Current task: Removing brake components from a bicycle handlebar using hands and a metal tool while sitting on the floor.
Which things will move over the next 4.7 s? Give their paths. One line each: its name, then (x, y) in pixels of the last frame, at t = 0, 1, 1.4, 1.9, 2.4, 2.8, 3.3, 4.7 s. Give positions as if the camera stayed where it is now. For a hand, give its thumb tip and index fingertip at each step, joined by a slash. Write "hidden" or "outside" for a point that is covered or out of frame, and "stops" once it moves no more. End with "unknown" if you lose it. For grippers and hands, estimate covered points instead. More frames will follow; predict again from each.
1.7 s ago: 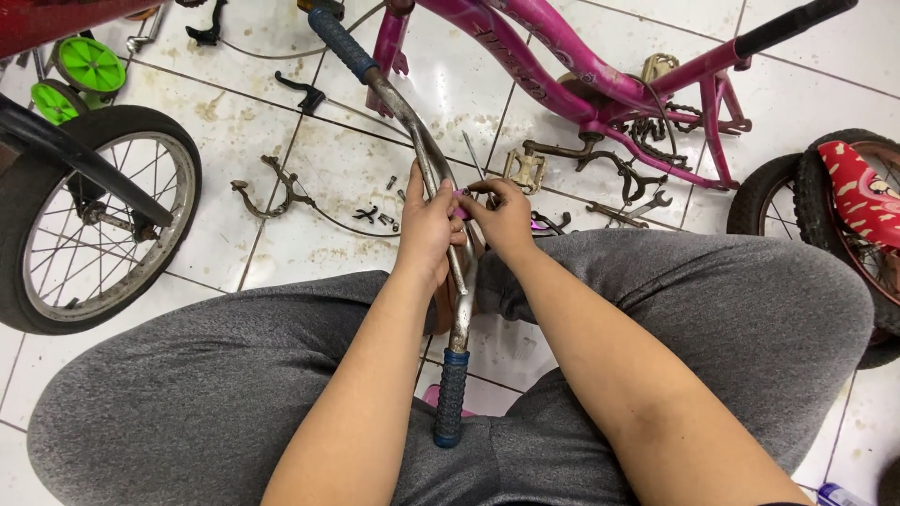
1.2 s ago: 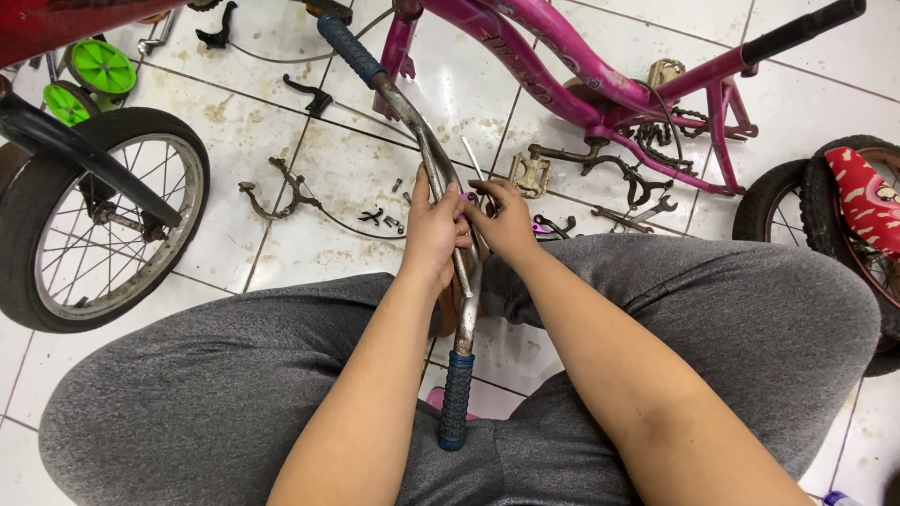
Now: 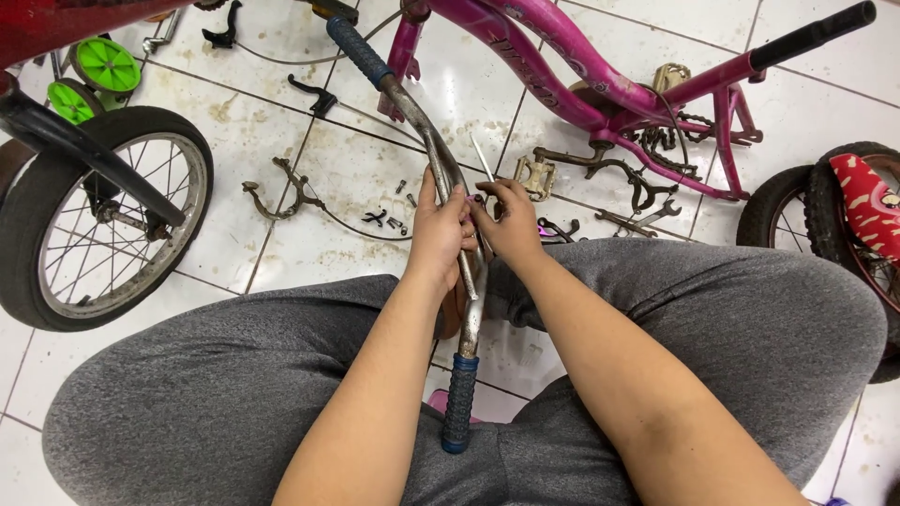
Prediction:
thin metal wrench: (484, 163) (480, 155) (454, 156) (453, 159) (453, 163) (449, 155) (447, 152) hidden
left hand: (459, 186)/(430, 173) (425, 178)/(447, 173) (436, 201)/(446, 192) (435, 199)/(442, 201) (427, 195)/(431, 203) (417, 189)/(428, 198) (403, 223)/(400, 228) (418, 174)/(414, 167)
right hand: (474, 201)/(479, 183) (480, 177)/(478, 177) (455, 184)/(457, 178) (440, 197)/(447, 185) (417, 179)/(431, 179) (425, 183)/(435, 184) (428, 186)/(434, 188) (462, 225)/(484, 190)

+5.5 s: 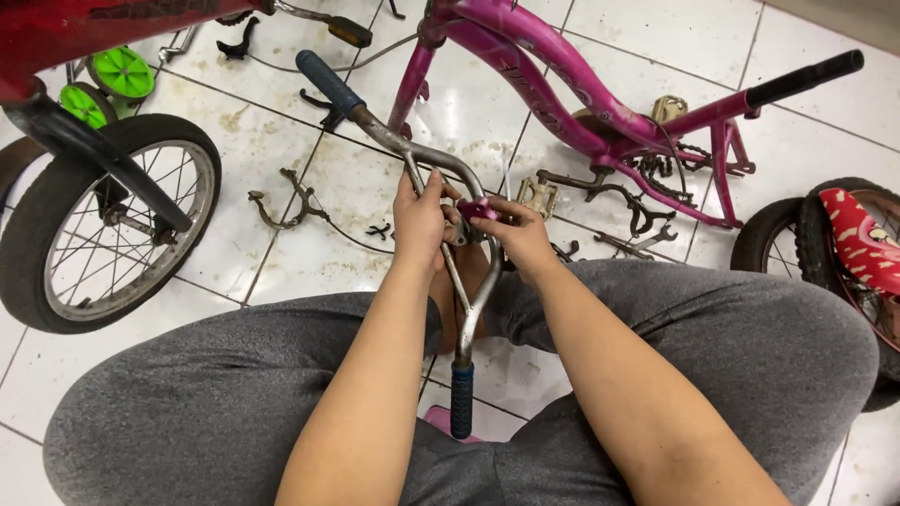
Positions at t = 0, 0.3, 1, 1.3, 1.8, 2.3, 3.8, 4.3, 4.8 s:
chrome handlebar with blue grips: (475, 232) (471, 223) (434, 174) (410, 170) (410, 139) (379, 145) (389, 242) stops
pink stem clamp cap: (478, 209) (473, 222) (483, 194) (481, 188) (455, 180) (450, 169) (415, 211) (411, 219) (405, 225)
thin metal wrench: (506, 186) (486, 181) (486, 164) (483, 159) (470, 205) (457, 151) (414, 186) (408, 193) (414, 195)
left hand: (434, 173)/(428, 163) (421, 165)/(422, 158) (376, 112)/(378, 103) (364, 110)/(339, 93) (346, 54)/(327, 18) (365, 133)/(369, 113) (361, 247)/(356, 223) (396, 191)/(398, 189) (402, 215)/(394, 212)
right hand: (468, 219)/(487, 200) (471, 237)/(479, 217) (487, 190)/(491, 183) (490, 180)/(488, 176) (469, 174)/(454, 177) (460, 161)/(454, 161) (407, 207)/(420, 203) (406, 210)/(418, 205) (409, 214)/(418, 204)

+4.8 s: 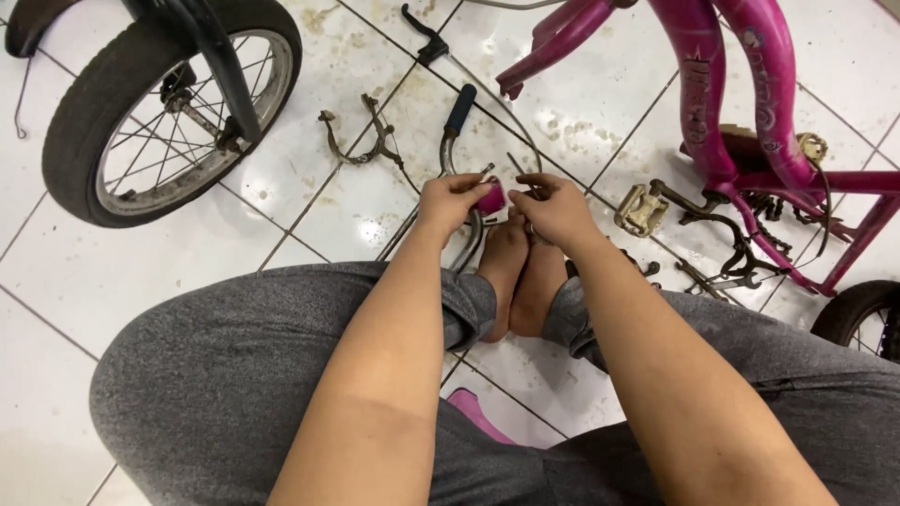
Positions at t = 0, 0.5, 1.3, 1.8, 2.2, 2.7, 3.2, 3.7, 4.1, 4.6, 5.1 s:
pink stem clamp cap: (489, 197) (478, 187) (471, 178) stops
silver handlebar stem: hidden hidden (558, 229) (556, 224) (580, 185) (587, 208) (618, 215) (601, 219) (588, 236) (587, 220) (575, 226)
thin metal wrench: (519, 170) (524, 166) (587, 145) (570, 196) (586, 198) (607, 201) (671, 218) (647, 235) (641, 236) (633, 237) (626, 239)
left hand: (492, 187)/(482, 179) (482, 178)/(475, 173) (552, 227)/(547, 202) (560, 229)/(567, 201) (577, 188)/(573, 162) (601, 168)/(575, 171) (602, 170)/(596, 175) (588, 161)/(584, 173) (536, 191)/(546, 196) (569, 167)/(563, 170) (564, 176)/(555, 172)
right hand: (510, 192)/(517, 181) (519, 192)/(522, 182) (580, 173)/(574, 162) (570, 207)/(576, 213) (612, 183)/(581, 189) (601, 219)/(595, 214) (634, 244)/(637, 242) (613, 255)/(617, 250) (647, 248)/(620, 247) (622, 246)/(616, 244) (599, 263)/(600, 255)

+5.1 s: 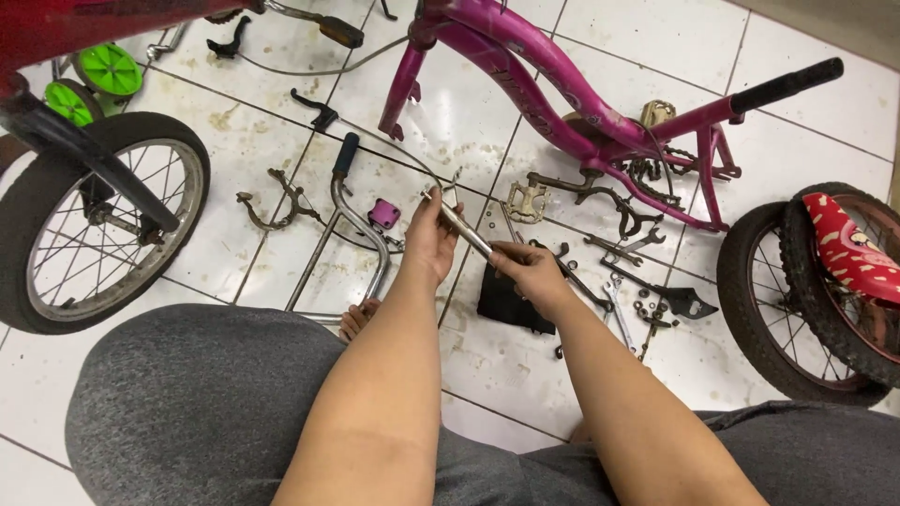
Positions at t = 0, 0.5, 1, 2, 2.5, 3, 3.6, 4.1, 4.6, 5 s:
silver handlebar stem: (464, 229) (463, 230) (466, 233) (468, 228) (464, 229) (455, 235) (455, 237) (455, 240) (459, 242) (458, 248)
thin metal wrench: (509, 228) (508, 234) (520, 239) (517, 237) (515, 237) (506, 229) (501, 229) (493, 238) (501, 244) (506, 238)
rusty wedge nut: hidden hidden hidden (503, 264) (500, 263) (488, 250) (480, 254) (487, 263) (490, 274) (487, 275)
left hand: (438, 190)/(437, 189) (428, 194)/(439, 193) (432, 193)/(440, 196) (432, 194)/(442, 194) (428, 194)/(436, 195) (421, 217)/(438, 217) (429, 224)/(453, 223) (422, 213)/(446, 217) (422, 204)/(433, 213) (405, 199)/(420, 202)
right hand: (489, 254)/(496, 248) (492, 257)/(495, 258) (492, 272)/(499, 259) (503, 256)/(502, 261) (502, 255)/(500, 260) (494, 252)/(493, 255) (486, 255)/(485, 257) (487, 247)/(485, 260) (488, 266)/(493, 268) (483, 274)/(489, 270)

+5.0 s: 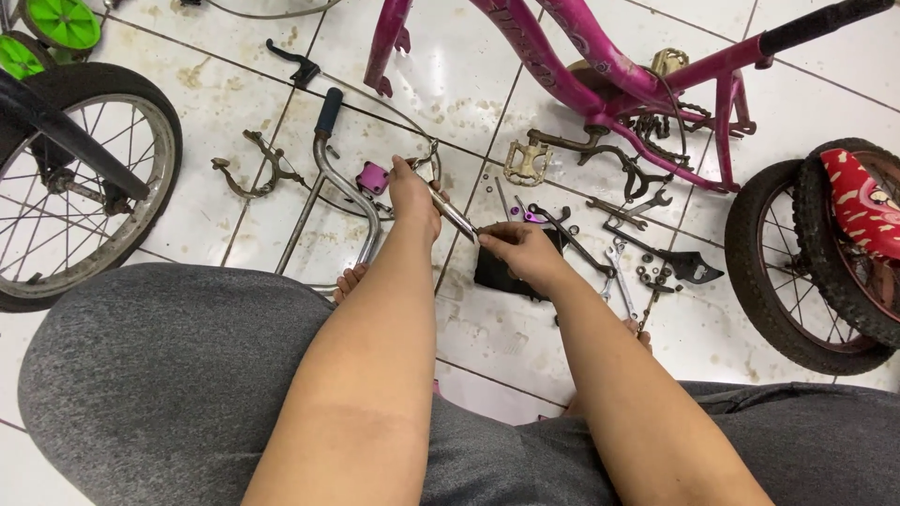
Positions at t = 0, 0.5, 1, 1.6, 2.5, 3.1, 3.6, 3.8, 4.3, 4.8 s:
thin metal wrench: (503, 201) (500, 216) (487, 223) (483, 227) (484, 227) (484, 227) (501, 226) (502, 229) (483, 226) (473, 220)
left hand: (393, 160)/(410, 163) (412, 167)/(415, 171) (409, 169)/(409, 172) (409, 165)/(409, 169) (408, 167)/(412, 171) (406, 167)/(413, 172) (404, 168)/(411, 172) (404, 171)/(415, 172) (407, 173)/(415, 183) (402, 185)/(410, 196)
right hand: (479, 240)/(486, 235) (482, 237)/(486, 238) (482, 235)/(479, 240) (481, 235)/(476, 245) (489, 222)/(476, 238) (491, 227)/(481, 242) (487, 233)/(485, 237) (497, 232)/(488, 232) (467, 247)/(467, 246) (464, 229)/(456, 238)

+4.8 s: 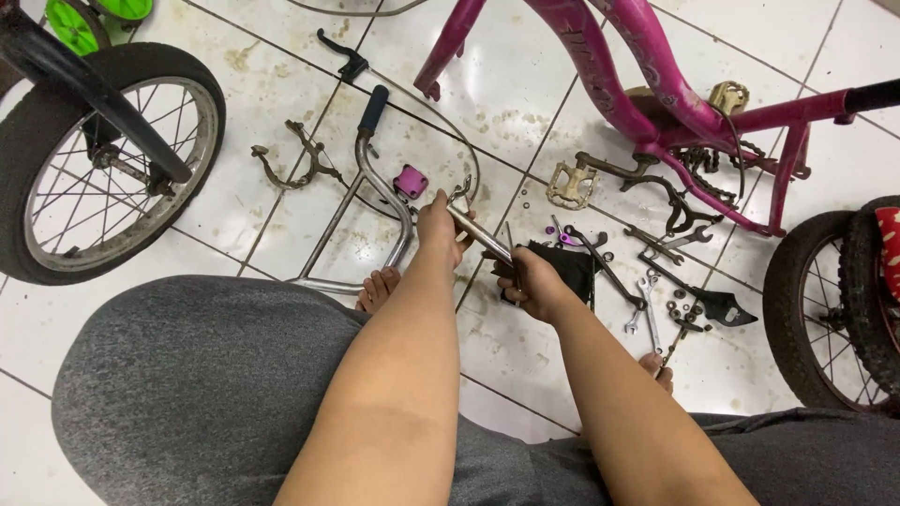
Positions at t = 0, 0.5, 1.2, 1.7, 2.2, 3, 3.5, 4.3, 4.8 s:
silver handlebar stem: (475, 231) (460, 216) (462, 220) (464, 220) (462, 219) (459, 233) (471, 211) (461, 203) (461, 210)
thin metal wrench: (509, 239) (512, 218) (509, 213) (490, 195) (486, 206) (485, 221) (510, 196) (478, 170) (488, 174)
long silver stem bolt: hidden hidden (433, 183) (441, 192) (430, 182) (397, 146) (440, 197) stops
rusty wedge nut: hidden hidden hidden hidden (484, 239) (495, 251) (503, 226) (473, 194) (471, 197)
left hand: (439, 193)/(445, 203) (418, 181)/(431, 191) (444, 189)/(431, 187) (453, 196)/(451, 201) (428, 178)/(420, 176) (392, 136)/(383, 135) (444, 198)/(432, 176) (434, 207)/(423, 184) (409, 210)/(371, 194)
right hand: (500, 247)/(489, 254) (495, 226)/(487, 244) (479, 239)/(479, 238) (477, 241)/(472, 219) (478, 251)/(485, 233) (481, 258)/(486, 247) (486, 231)/(497, 225) (468, 204)/(467, 185) (476, 205)/(480, 183)

